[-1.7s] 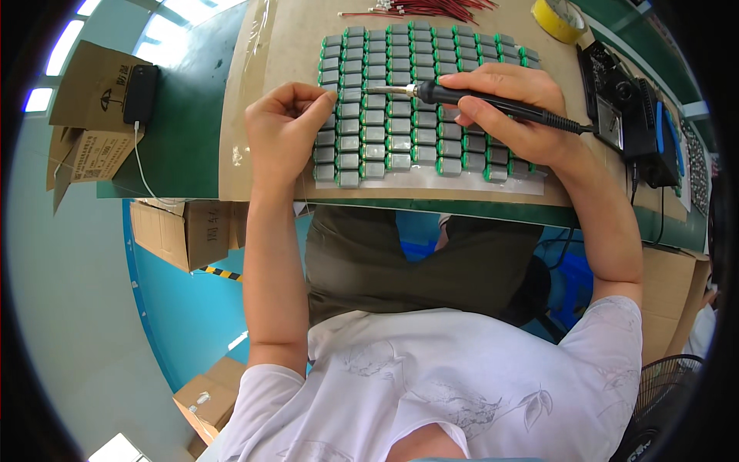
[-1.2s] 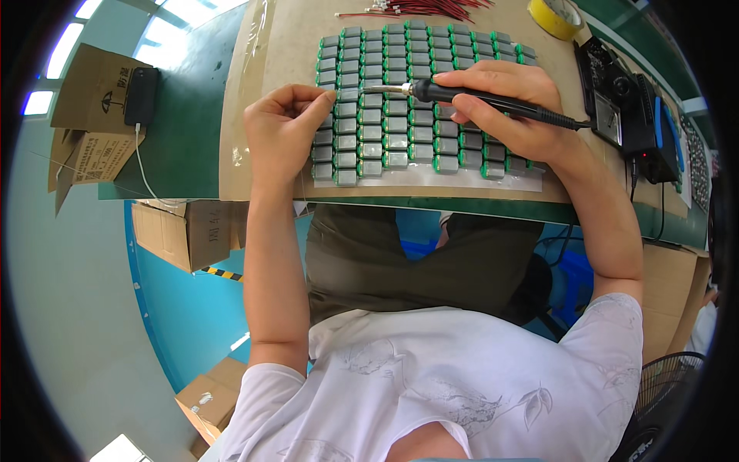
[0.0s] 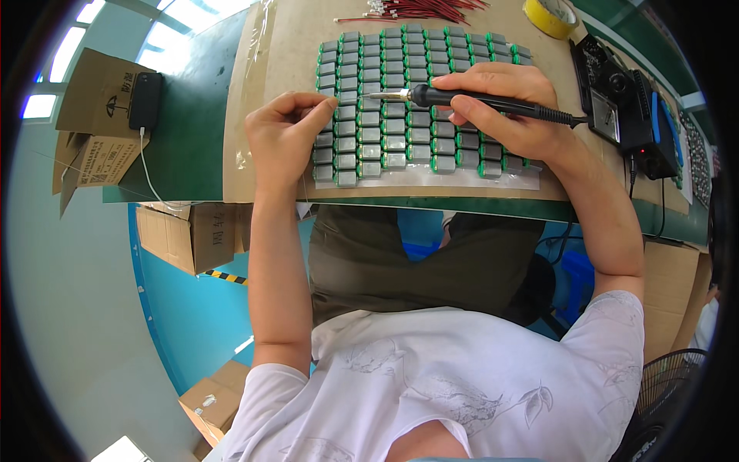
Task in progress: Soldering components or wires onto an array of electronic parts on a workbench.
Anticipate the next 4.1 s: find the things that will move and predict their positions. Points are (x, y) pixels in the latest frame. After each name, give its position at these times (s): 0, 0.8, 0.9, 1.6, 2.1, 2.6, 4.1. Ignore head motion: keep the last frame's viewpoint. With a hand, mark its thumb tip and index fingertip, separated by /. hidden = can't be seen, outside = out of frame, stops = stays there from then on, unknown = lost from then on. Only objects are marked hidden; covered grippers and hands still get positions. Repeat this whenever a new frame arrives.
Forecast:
black soldering iron: (466, 99) (466, 101) (465, 102) (466, 99) (468, 106) (466, 107) (483, 89)
thin solder wire: (341, 99) (344, 99) (344, 99) (345, 98) (346, 105) (348, 107) (314, 98)
left hand: (330, 103)/(325, 102) (334, 104)/(330, 101) (334, 104)/(330, 101) (336, 103)/(331, 100) (336, 111)/(333, 105) (337, 114)/(336, 106) (300, 102)/(290, 110)
right hand: (464, 100)/(439, 81) (463, 102)/(438, 84) (463, 102)/(438, 84) (464, 102)/(440, 82) (468, 109)/(441, 88) (469, 110)/(439, 89) (484, 94)/(457, 69)

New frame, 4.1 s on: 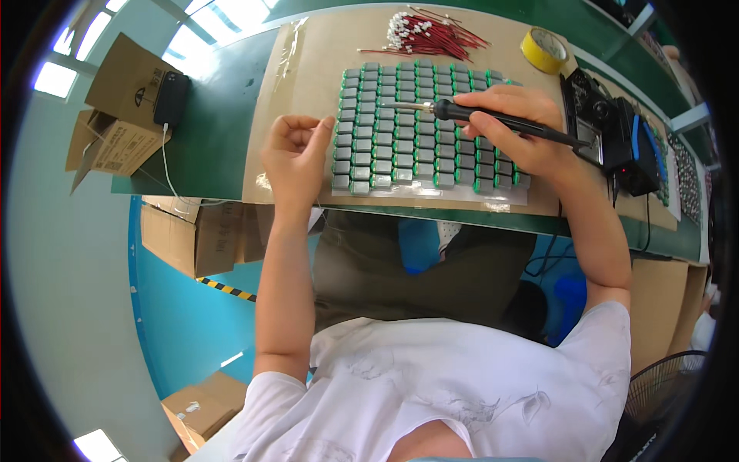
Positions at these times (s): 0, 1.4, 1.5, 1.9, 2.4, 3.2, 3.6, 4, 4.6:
black soldering iron: (479, 115) (465, 132) stops
thin solder wire: (336, 117) (352, 127) (350, 128) (352, 131) (359, 134) stops
left hand: (324, 118)/(314, 124) (343, 131)/(340, 129) (343, 130)/(339, 129) (344, 134)/(341, 127) (351, 139)/(346, 131) stops
right hand: (480, 120)/(459, 99) (469, 135)/(447, 117) stops

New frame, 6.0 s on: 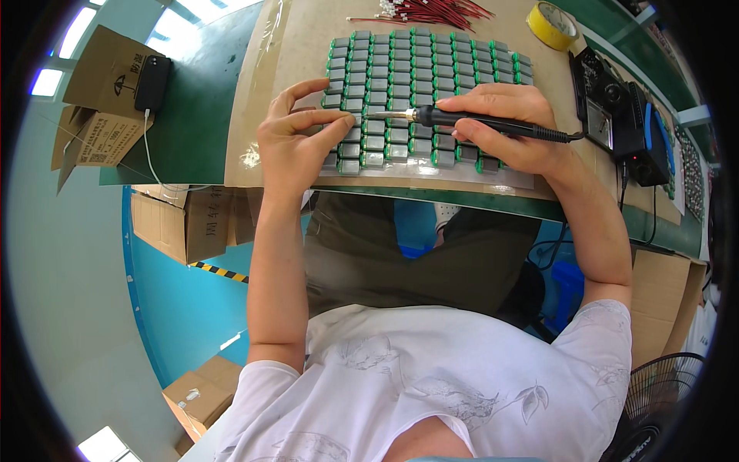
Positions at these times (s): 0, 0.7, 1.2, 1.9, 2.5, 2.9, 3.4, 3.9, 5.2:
thin solder wire: (356, 118) (359, 116) (353, 107) (299, 107) (344, 121) (347, 122) (349, 122) (351, 122) (352, 131)
left hand: (345, 121)/(344, 108) (351, 124)/(350, 107) (346, 114)/(342, 99) (299, 110)/(299, 117) (336, 124)/(334, 122) (338, 124)/(336, 122) (340, 125)/(337, 121) (341, 126)/(337, 121) (341, 136)/(337, 132)
right hand: (471, 127)/(445, 102) (467, 132)/(445, 104) (467, 131)/(445, 104) (471, 128)/(446, 103) (469, 128)/(445, 106) (471, 129)/(445, 107) (470, 132)/(445, 109) (470, 133)/(447, 107) (465, 141)/(445, 117)

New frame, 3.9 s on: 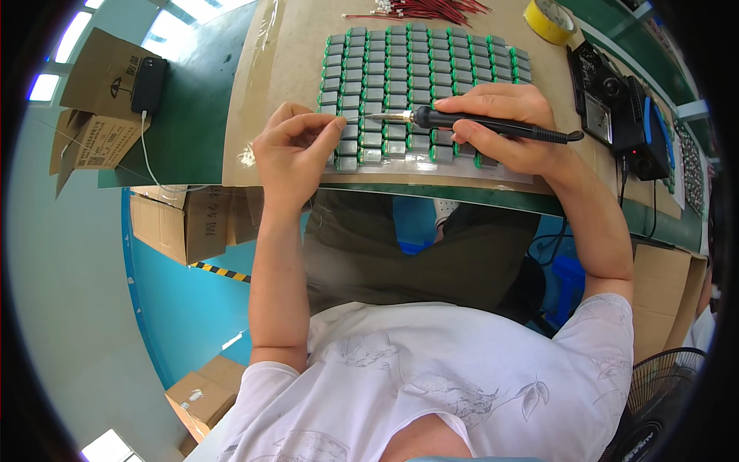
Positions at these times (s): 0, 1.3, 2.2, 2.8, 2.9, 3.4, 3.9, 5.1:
black soldering iron: (466, 121) (467, 128) (469, 128) (479, 118) (492, 116) (490, 130) (472, 127) (463, 138)
thin solder wire: (348, 119) (349, 129) (353, 129) hidden hidden hidden (334, 132) (344, 136)
left hand: (338, 123)/(334, 118) (338, 133)/(334, 130) (342, 133)/(339, 128) (278, 122)/(273, 137) (276, 120)/(272, 135) (273, 133)/(269, 141) (324, 134)/(319, 131) (335, 140)/(331, 135)
right hand: (468, 129)/(444, 103) (463, 136)/(442, 112) (465, 137)/(442, 112) (455, 134)/(437, 108) (462, 129)/(444, 101) (456, 143)/(440, 114) (473, 132)/(447, 107) (464, 150)/(443, 119)

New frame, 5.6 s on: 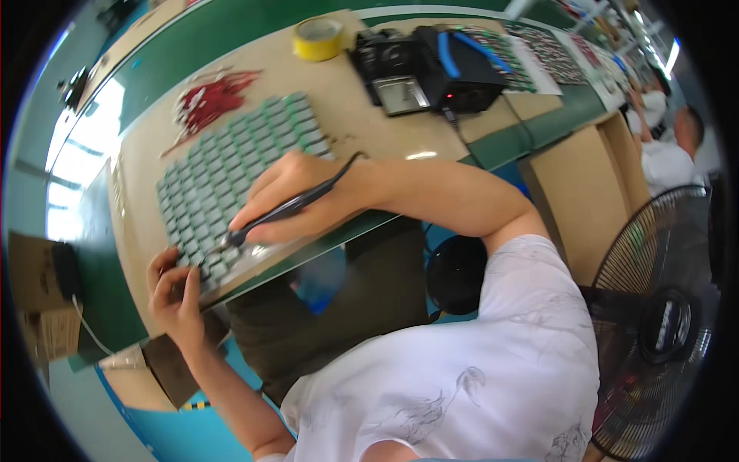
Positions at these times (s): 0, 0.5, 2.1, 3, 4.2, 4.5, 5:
thin solder wire: hidden hidden (209, 266) (207, 263) (215, 265) (214, 264) (176, 273)
left hand: (193, 272)/(190, 273) (154, 274)/(157, 276) (205, 272)/(200, 274) (204, 269)/(199, 270) (209, 273)/(204, 270) (209, 273)/(204, 269) (172, 280)/(167, 284)
right hand: (265, 243)/(240, 232) (263, 242)/(240, 229) (283, 224)/(250, 216) (280, 219)/(245, 213) (281, 226)/(249, 219) stops

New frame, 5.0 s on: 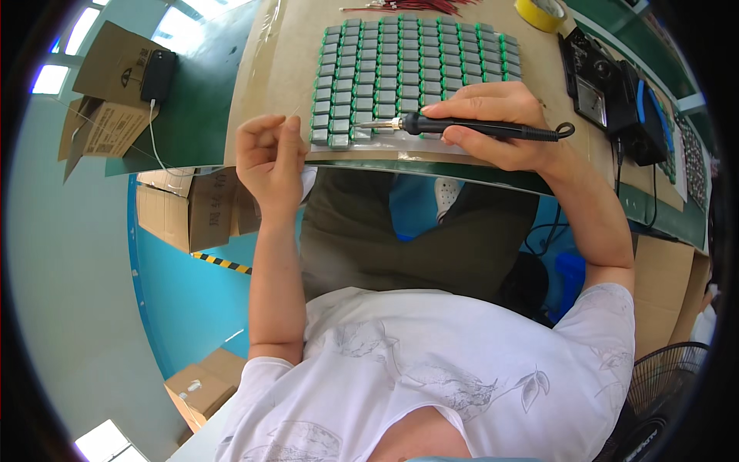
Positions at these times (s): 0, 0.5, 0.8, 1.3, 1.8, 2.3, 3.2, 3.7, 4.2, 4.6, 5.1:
black soldering iron: (460, 126) (457, 132) (456, 133) (455, 133) (455, 136) (456, 114) (458, 49) (484, 18) (474, 29) stops
thin solder wire: (299, 117) (335, 141) (340, 143) (343, 142) (345, 143) (326, 130) (383, 74) (356, 14) (365, 26) stops
left hand: (291, 121)/(282, 122) (325, 145)/(323, 144) (331, 147)/(328, 145) (334, 146)/(331, 142) (335, 146)/(333, 141) (320, 135)/(315, 133) (373, 78)/(368, 79) (348, 17)/(343, 20) (353, 29)/(349, 28) stops
right hand: (455, 137)/(433, 110) (459, 142)/(434, 117) (456, 143)/(432, 120) (456, 143)/(431, 118) (456, 146)/(431, 121) (459, 128)/(434, 97) (448, 71)/(436, 54) (476, 13)/(459, 0) (476, 30)/(458, 16) (470, 33)/(452, 18) (469, 35)/(451, 20)

